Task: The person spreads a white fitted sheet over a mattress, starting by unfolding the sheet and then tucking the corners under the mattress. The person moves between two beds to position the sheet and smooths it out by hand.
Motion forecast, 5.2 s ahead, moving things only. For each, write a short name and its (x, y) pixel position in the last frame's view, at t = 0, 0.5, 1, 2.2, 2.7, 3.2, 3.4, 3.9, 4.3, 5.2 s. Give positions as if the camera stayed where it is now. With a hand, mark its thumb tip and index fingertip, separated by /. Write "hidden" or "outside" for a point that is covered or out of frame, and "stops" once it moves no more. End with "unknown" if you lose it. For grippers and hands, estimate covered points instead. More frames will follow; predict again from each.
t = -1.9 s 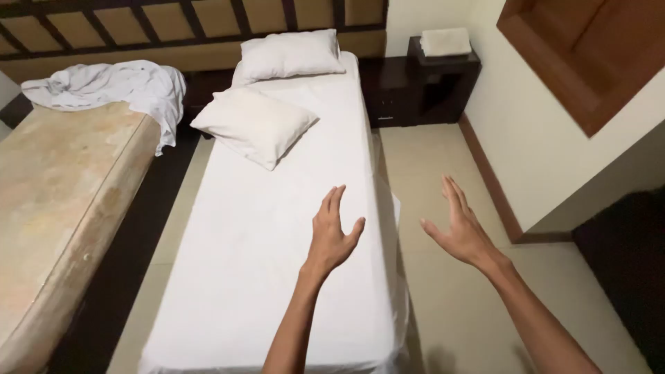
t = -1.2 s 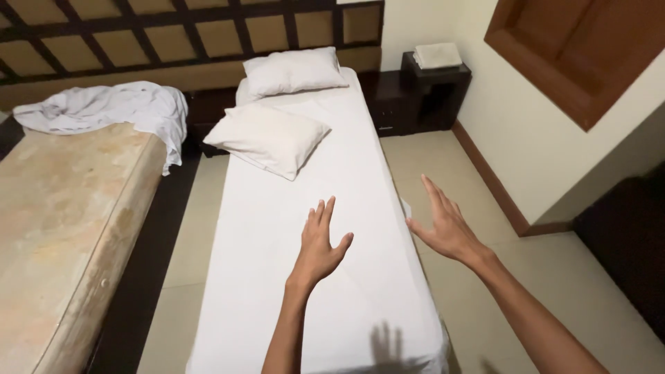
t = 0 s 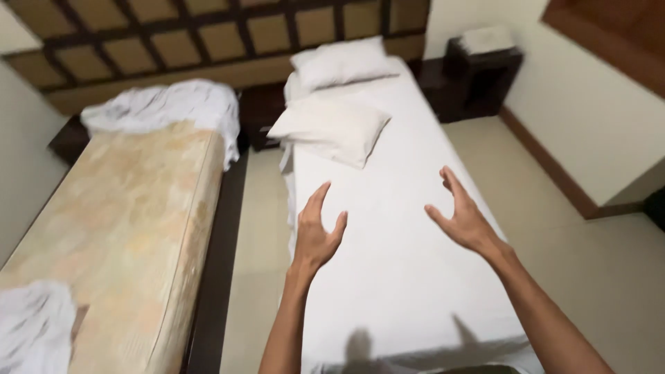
left hand: (345, 214)/(327, 183) (276, 247)/(256, 211) (126, 280)/(99, 240) outside outside outside outside outside outside outside
right hand: (426, 208)/(449, 167) (352, 230)/(364, 188) (235, 258)/(250, 210) (135, 220)/(152, 187) outside/(13, 233) outside outside outside outside outside

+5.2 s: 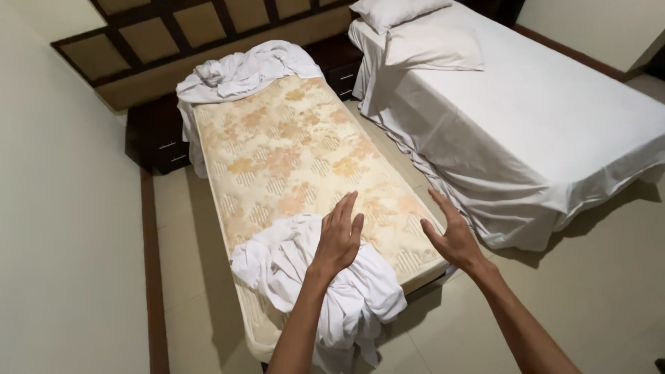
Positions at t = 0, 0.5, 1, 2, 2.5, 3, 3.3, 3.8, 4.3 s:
bundled white sheet: (301, 268) (301, 268) (301, 268) (301, 268) (301, 268) (320, 267) (327, 271) (332, 274) (333, 274)
left hand: (361, 215)/(354, 192) (342, 224)/(341, 199) (258, 245)/(253, 214) (228, 289)/(214, 250) (275, 302)/(263, 269) (291, 302)/(283, 262) (292, 279)/(297, 249) (297, 270)/(305, 247) (298, 270)/(305, 248)
right hand: (423, 222)/(431, 189) (411, 235)/(425, 199) (320, 260)/(338, 223) (277, 276)/(303, 236) (298, 297)/(321, 258) (309, 296)/(324, 257) (316, 285)/(323, 247) (326, 278)/(328, 245) (330, 273)/(328, 244)

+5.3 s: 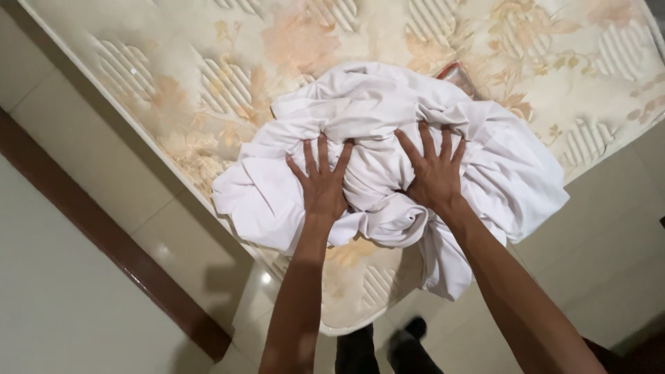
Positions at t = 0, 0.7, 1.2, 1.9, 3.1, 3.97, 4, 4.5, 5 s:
bundled white sheet: (382, 166) (376, 168) (379, 168) (382, 162) (394, 153) (390, 149) stops
left hand: (337, 183)/(349, 142) (327, 182)/(345, 141) (329, 184)/(346, 143) (334, 180)/(349, 138) (349, 143)/(387, 121) (345, 142)/(383, 117) (344, 142)/(382, 118) (349, 145)/(380, 121) (345, 155)/(375, 128)
right hand: (401, 185)/(398, 131) (394, 206)/(398, 136) (397, 207)/(402, 139) (402, 181)/(407, 129) (396, 183)/(428, 118) (391, 178)/(422, 122) (391, 179)/(421, 122) (399, 177)/(423, 126) (401, 196)/(428, 130)

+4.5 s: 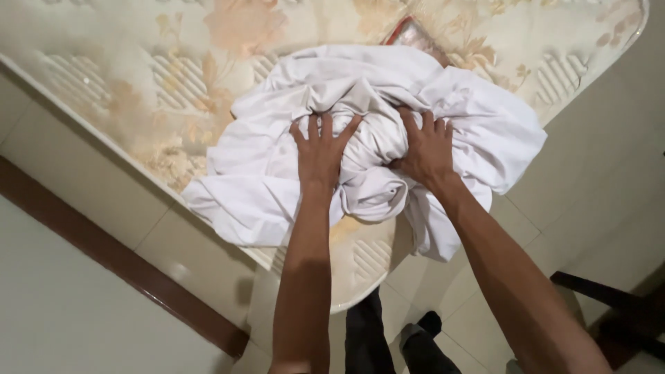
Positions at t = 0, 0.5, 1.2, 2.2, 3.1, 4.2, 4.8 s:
right hand: (390, 166)/(402, 108) (396, 186)/(408, 111) (398, 158)/(412, 105) unknown

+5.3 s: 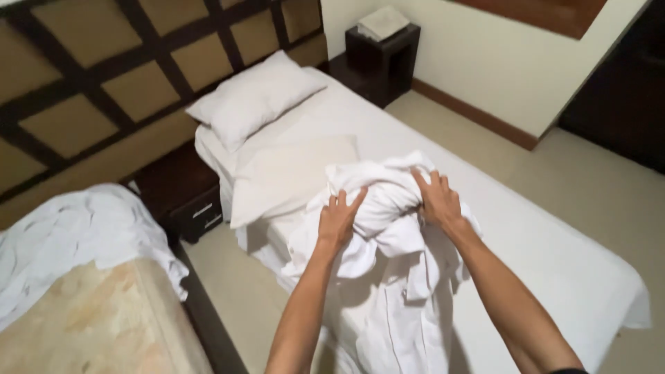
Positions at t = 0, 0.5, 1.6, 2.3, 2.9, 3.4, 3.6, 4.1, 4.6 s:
bundled white sheet: (387, 223) (388, 233) (434, 177) stops
left hand: (343, 222)/(365, 187) (350, 226)/(361, 194) (295, 262)/(295, 226) (233, 306)/(223, 268) (201, 316)/(187, 279) (143, 296)/(118, 268) (143, 283)/(115, 258) (148, 251)/(128, 231) (210, 298)/(193, 289)
right hand: (424, 209)/(413, 169) (419, 220)/(417, 191) (398, 222)/(403, 184) (348, 193)/(341, 159) (291, 197)/(276, 171) (214, 195)/(196, 171) (198, 193)/(179, 171) (183, 188)/(168, 174) (222, 262)/(208, 254)

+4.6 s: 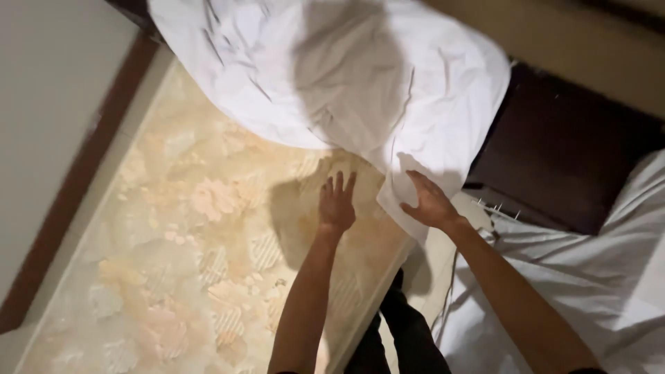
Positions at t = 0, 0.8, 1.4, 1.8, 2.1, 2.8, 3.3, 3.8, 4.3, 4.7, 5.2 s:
white fitted sheet: (348, 73) (329, 166) (321, 158) (320, 150) (316, 150) (360, 160) (361, 163) (373, 154) (364, 60) stops
left hand: (347, 204)/(352, 173) (350, 172)/(362, 154) (324, 181)/(331, 162) (326, 180)/(334, 157) (330, 174)/(328, 171) (317, 206)/(319, 202) (313, 204)/(314, 199) (310, 223)/(308, 209) (325, 266)/(316, 234) (420, 318)/(424, 267) (639, 238)/outside
right hand: (401, 205)/(410, 170) (386, 211)/(383, 194) (378, 218)/(391, 193) (359, 203)/(381, 178) (365, 204)/(376, 181) (368, 218)/(371, 197) (361, 223)/(365, 198) (367, 237)/(372, 208) (397, 273)/(420, 238) (547, 339)/(625, 308) outside

